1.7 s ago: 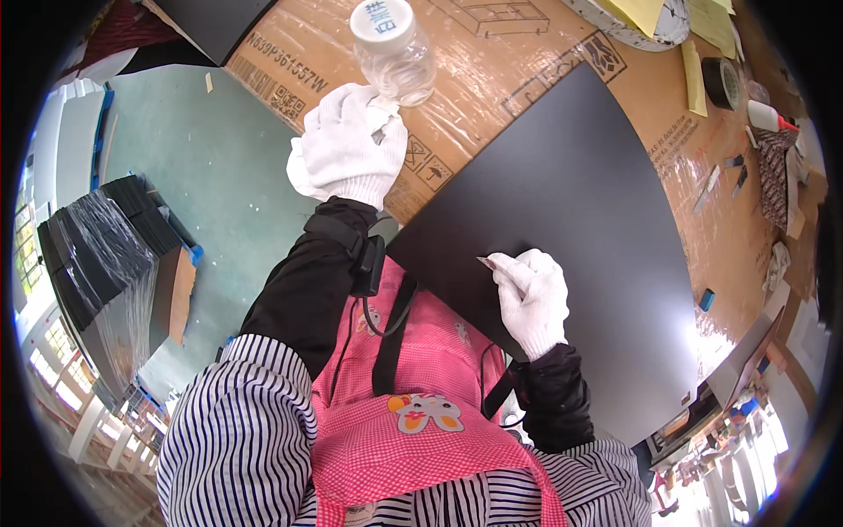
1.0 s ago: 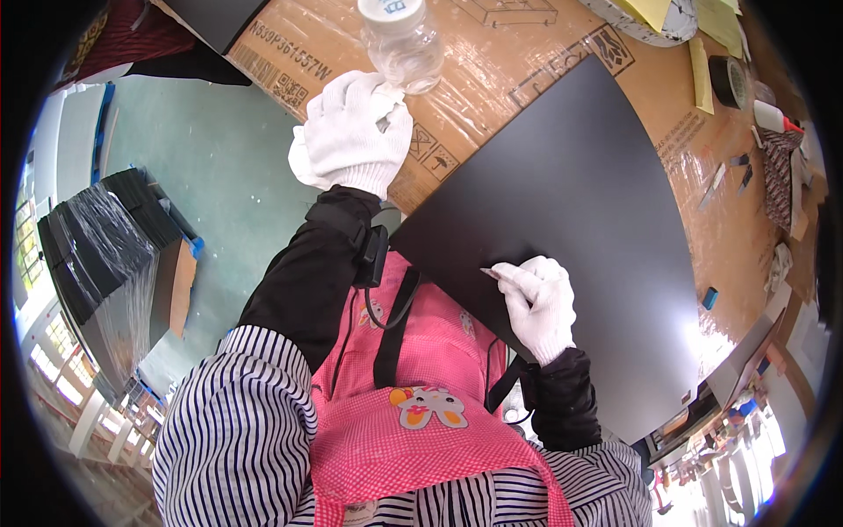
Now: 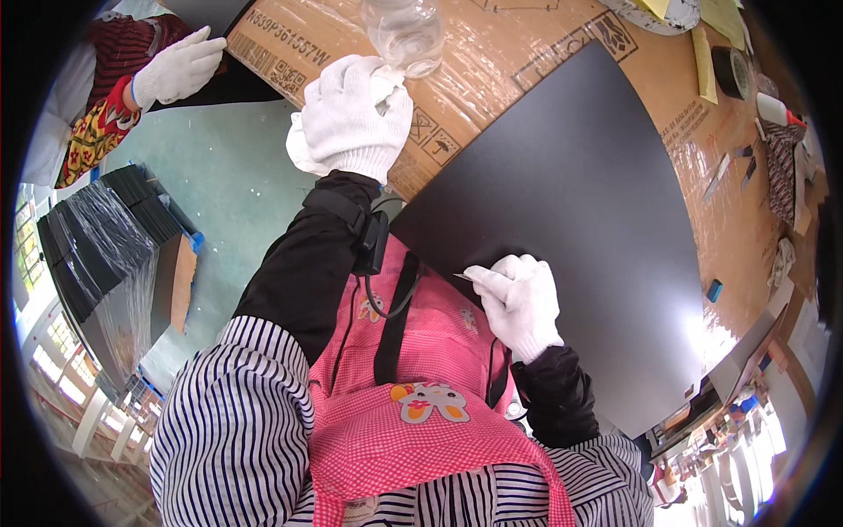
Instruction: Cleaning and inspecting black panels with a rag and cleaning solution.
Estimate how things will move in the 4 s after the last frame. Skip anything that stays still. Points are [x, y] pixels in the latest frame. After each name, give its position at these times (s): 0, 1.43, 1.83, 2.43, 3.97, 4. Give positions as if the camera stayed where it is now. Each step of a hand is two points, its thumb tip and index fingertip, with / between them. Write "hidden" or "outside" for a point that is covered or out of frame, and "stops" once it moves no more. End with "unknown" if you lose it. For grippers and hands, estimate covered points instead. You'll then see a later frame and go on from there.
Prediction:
white rag: [303, 145] [414, 231] [470, 250] [492, 90] [593, 351] [607, 340]
left hand: [399, 88]/[373, 59] [507, 298]/[523, 272] [539, 332]/[543, 304] [570, 132]/[573, 109] [592, 358]/[617, 346] [602, 348]/[627, 335]
right hand: [481, 291]/[469, 274] [616, 260]/[613, 245] [586, 256]/[584, 242] [568, 333]/[572, 320] [552, 406]/[549, 396] [552, 407]/[549, 397]

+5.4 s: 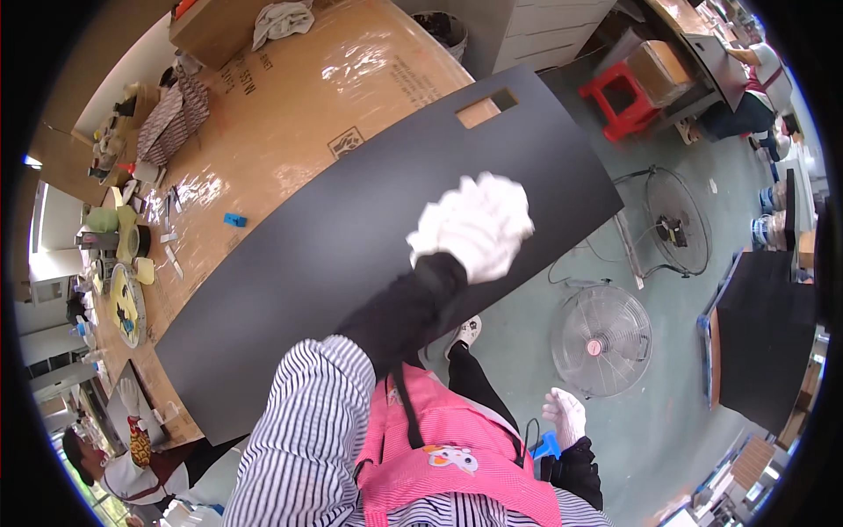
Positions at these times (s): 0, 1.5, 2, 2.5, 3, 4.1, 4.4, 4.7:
white rag: [468, 231] [491, 117] [509, 221] [531, 158] [535, 161] [539, 201] [542, 174] [550, 175]
left hand: [509, 234]/[510, 215] [535, 107]/[532, 86] [560, 247]/[569, 238] [581, 172]/[586, 157] [574, 177]/[581, 146] [569, 225]/[579, 199] [584, 197]/[588, 169] [537, 265]/[551, 240]
right hand: [560, 394]/[552, 391] [586, 362]/[578, 360] [596, 343]/[586, 341] [604, 353]/[596, 351] [593, 340]/[583, 337] [581, 336]/[571, 334] [575, 350]/[568, 348] [581, 349]/[572, 345]

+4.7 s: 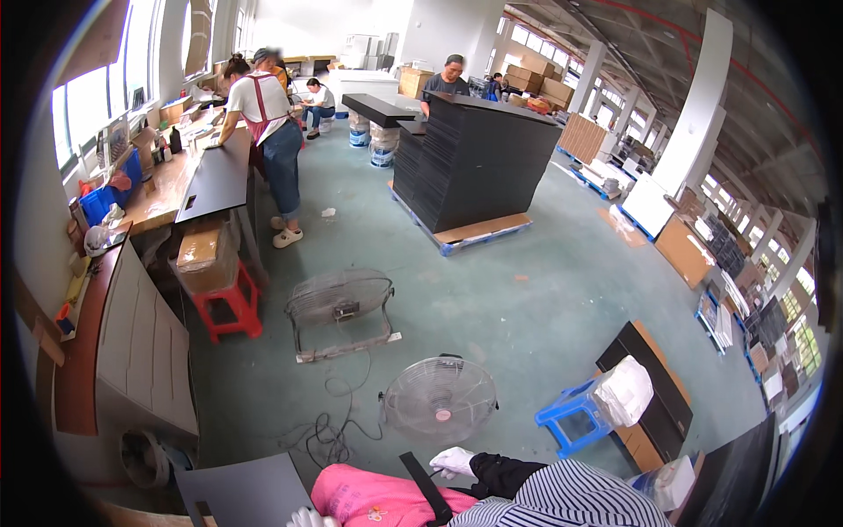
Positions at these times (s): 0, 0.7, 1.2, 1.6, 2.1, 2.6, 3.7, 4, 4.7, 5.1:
white rag: [264, 500] [264, 495] [263, 495] [263, 495] hidden hidden hidden [268, 495] outside [253, 502]
left hand: outside/[316, 514] [294, 471]/[288, 462] outside [295, 469]/[276, 454] outside outside [324, 517]/[305, 497] [300, 465]/[293, 446] outside [247, 512]/[238, 511]
right hand: [430, 461]/[427, 465] [436, 463]/[435, 467] [428, 467]/[429, 472] [430, 468]/[430, 473] [429, 467]/[429, 471] [432, 467]/[432, 470] [443, 468]/[442, 471] [461, 479]/[458, 477] [349, 395]/[345, 396] [266, 520]/[242, 502]

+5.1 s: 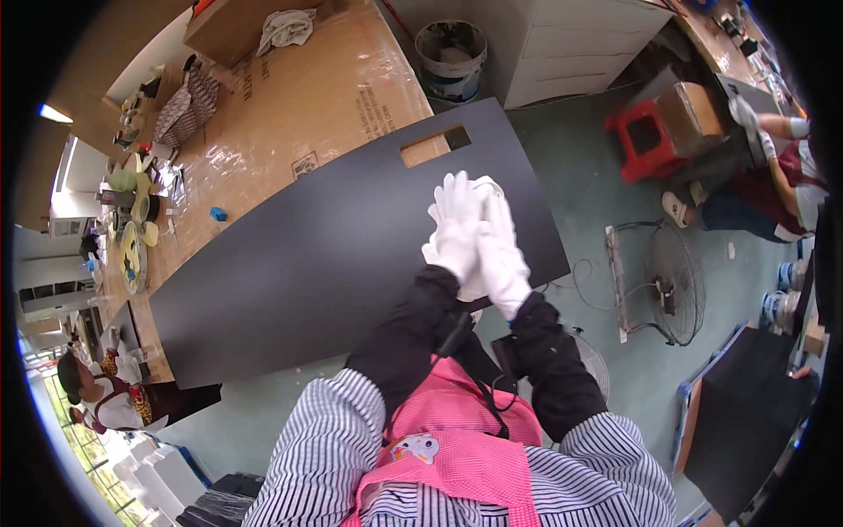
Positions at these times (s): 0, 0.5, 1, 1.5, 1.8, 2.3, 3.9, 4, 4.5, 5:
white rag: [477, 211] [479, 128] [491, 175] [288, 244] [443, 189] [263, 285] [337, 190] [333, 191] [370, 182] [268, 325]
left hand: [460, 202]/[451, 184] [274, 269]/[255, 252] [279, 271]/[256, 252] [272, 273]/[253, 254] [273, 272]/[254, 254] [249, 286]/[233, 277] unknown
right hand: [457, 231]/[473, 195] [475, 139]/[483, 99] [483, 178]/[487, 157] [307, 265]/[286, 246] [437, 220]/[425, 192] [273, 293]/[264, 291] [360, 197]/[338, 198] [358, 198]/[336, 196] [385, 200]/[367, 187] [280, 333]/[266, 326]

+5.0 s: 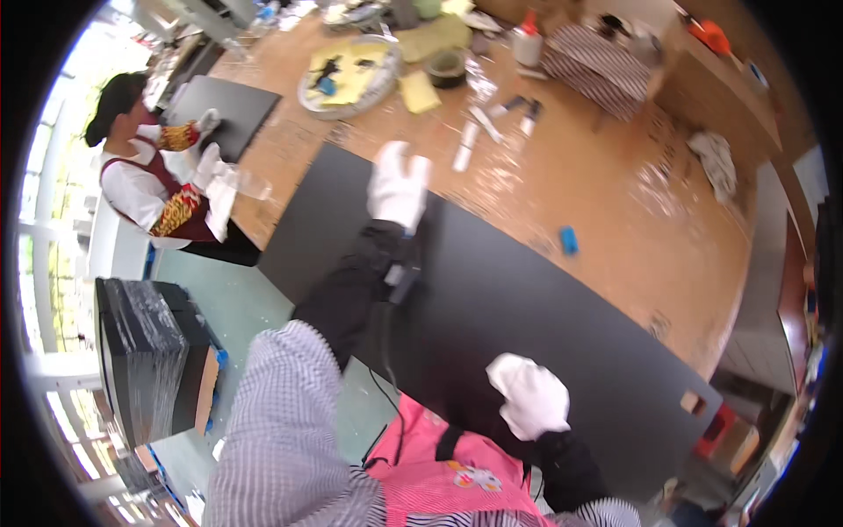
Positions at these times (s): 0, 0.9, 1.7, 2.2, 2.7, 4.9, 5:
white rag: [514, 382] [565, 383] [651, 443] [649, 443] [653, 440] [633, 367] [591, 333]
clear plastic bottle with white cap: [250, 186] [277, 153] [627, 370] [643, 362] [610, 336] [437, 307] [434, 306]
left hand: [422, 160]/[397, 142] [303, 161]/[284, 158] [593, 387]/[604, 335] [606, 360]/[622, 337] [569, 341]/[578, 310] [459, 324]/[449, 279] [459, 321]/[449, 279]
right hand: [519, 404]/[511, 381] [560, 379]/[570, 366] [646, 443]/[661, 435] [645, 444]/[662, 435] [649, 442]/[662, 433] [643, 365]/[659, 349] [600, 341]/[608, 318]

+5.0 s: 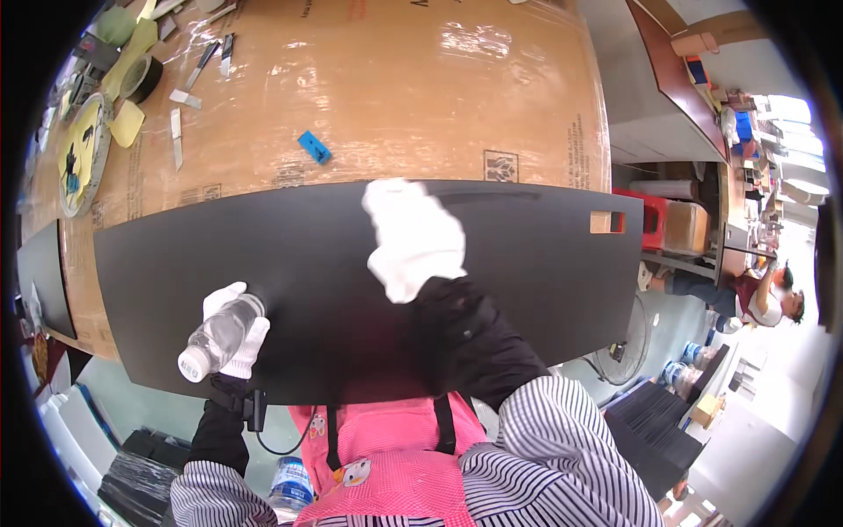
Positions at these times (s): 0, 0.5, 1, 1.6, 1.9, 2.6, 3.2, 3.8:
white rag: [399, 231] [376, 242] [381, 225] [286, 232] [409, 225] [259, 221] [568, 231] [461, 197]
clear plastic bottle with white cap: [223, 335] [218, 332] [215, 327] [253, 316] [252, 322] [259, 322] [241, 319] [237, 329]
left hand: [269, 317]/[235, 284] [259, 318]/[224, 286] [261, 315]/[222, 286] [284, 316]/[241, 286] [282, 311]/[241, 289] [288, 308]/[252, 286] [282, 311]/[244, 282] [277, 320]/[235, 287]
right hand: [417, 231]/[408, 200] [394, 239]/[382, 220] [394, 232]/[384, 207] [290, 238]/[286, 213] [386, 233]/[389, 200] [260, 228]/[252, 203] [570, 212]/[576, 212] [450, 192]/[459, 201]

